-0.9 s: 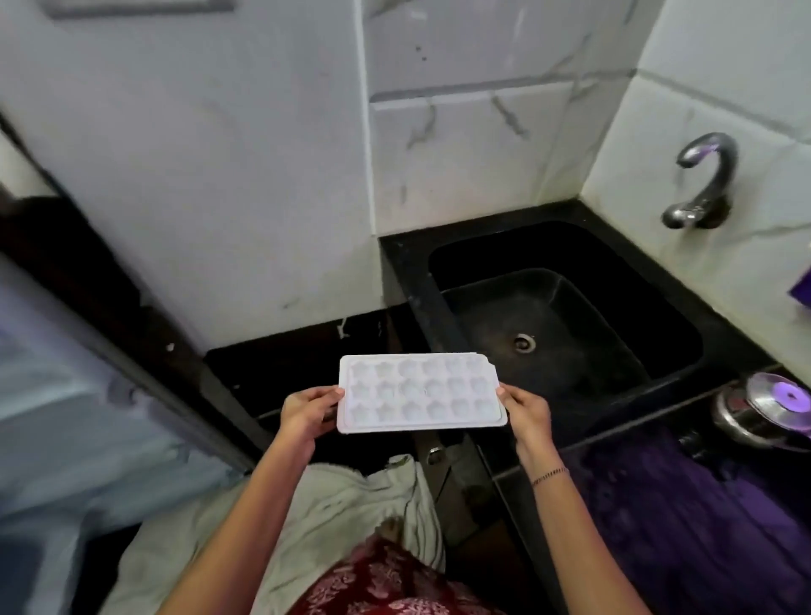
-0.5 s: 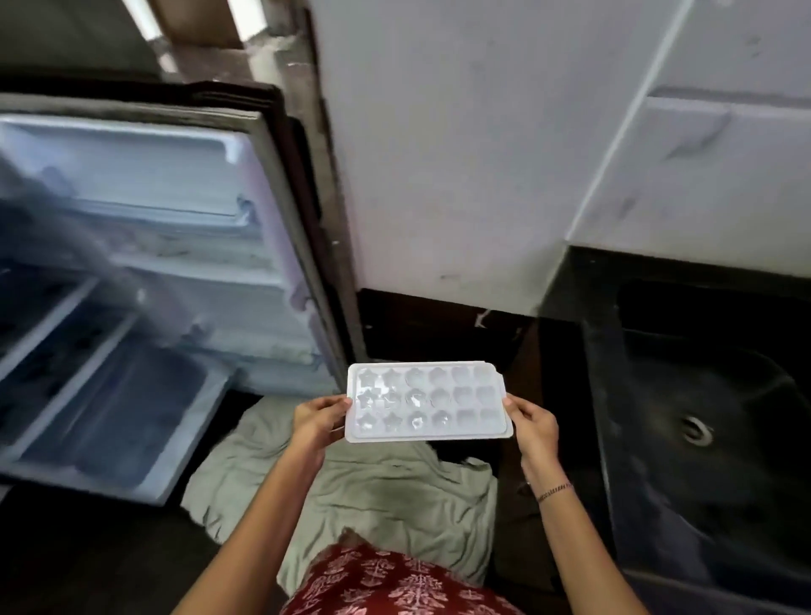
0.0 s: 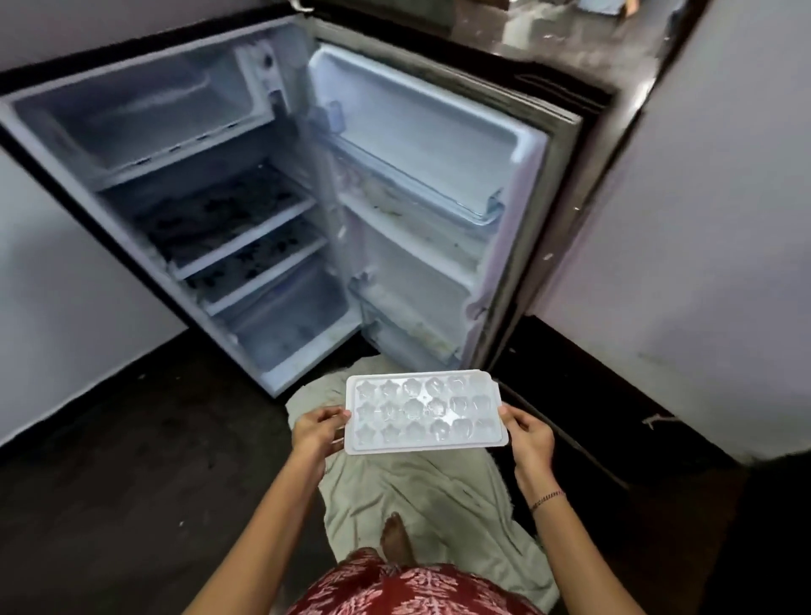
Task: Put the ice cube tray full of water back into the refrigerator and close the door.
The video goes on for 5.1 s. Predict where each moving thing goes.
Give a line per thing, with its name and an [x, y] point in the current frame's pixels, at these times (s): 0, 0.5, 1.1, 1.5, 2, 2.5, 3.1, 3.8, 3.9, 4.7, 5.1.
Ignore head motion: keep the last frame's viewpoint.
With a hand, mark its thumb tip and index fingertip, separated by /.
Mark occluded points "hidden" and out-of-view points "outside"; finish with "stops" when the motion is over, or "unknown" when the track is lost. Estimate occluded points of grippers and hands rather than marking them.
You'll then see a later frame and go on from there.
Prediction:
white ice cube tray: [426, 411] [342, 347] [260, 205] [196, 134] [177, 125] [174, 120] [171, 113] stops
maroon refrigerator door: [424, 222] [424, 222] [424, 222] [424, 222] [424, 222] [424, 222] [424, 222] [424, 222] [424, 222] [424, 222] [442, 223]
left hand: [350, 417]/[348, 412] [275, 375]/[272, 375] [197, 230]/[195, 234] [132, 151]/[125, 151] [115, 143]/[117, 142] [143, 134]/[106, 130] [143, 123]/[111, 111] [200, 169]/[173, 171] [208, 177]/[179, 180] [409, 177]/[375, 172] [541, 73]/[502, 63]
right hand: [498, 411]/[499, 409] [406, 325]/[408, 324] [318, 179]/[316, 182] [254, 112]/[255, 113] [234, 99]/[236, 100] [215, 106]/[226, 92] [198, 102]/[203, 81] [237, 168]/[233, 159] [248, 173]/[242, 165] [425, 133]/[410, 121] [527, 60]/[509, 50]

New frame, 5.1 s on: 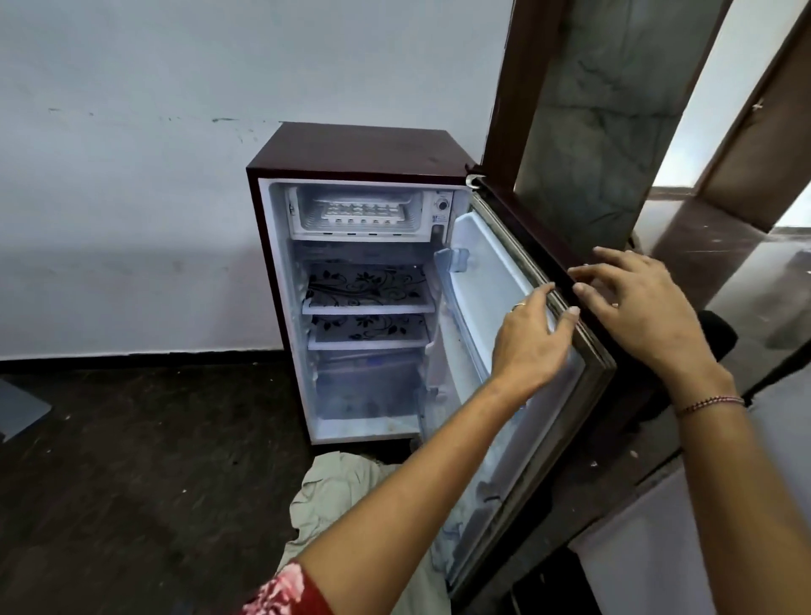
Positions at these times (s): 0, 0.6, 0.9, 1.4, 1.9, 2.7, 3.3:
maroon refrigerator door: [526, 387] [519, 390] [467, 390] [401, 363] [367, 305] [362, 256] [357, 258]
left hand: [573, 305]/[552, 281] [552, 303]/[549, 293] [473, 294]/[476, 288] [348, 269]/[346, 259] [253, 222]/[258, 225] [268, 238]/[267, 251] [275, 263]/[274, 251]
right hand: [575, 289]/[570, 274] [554, 289]/[535, 278] [482, 280]/[463, 276] [370, 256]/[364, 244] [302, 226]/[308, 213] [281, 259]/[289, 246] [268, 290]/[272, 284]

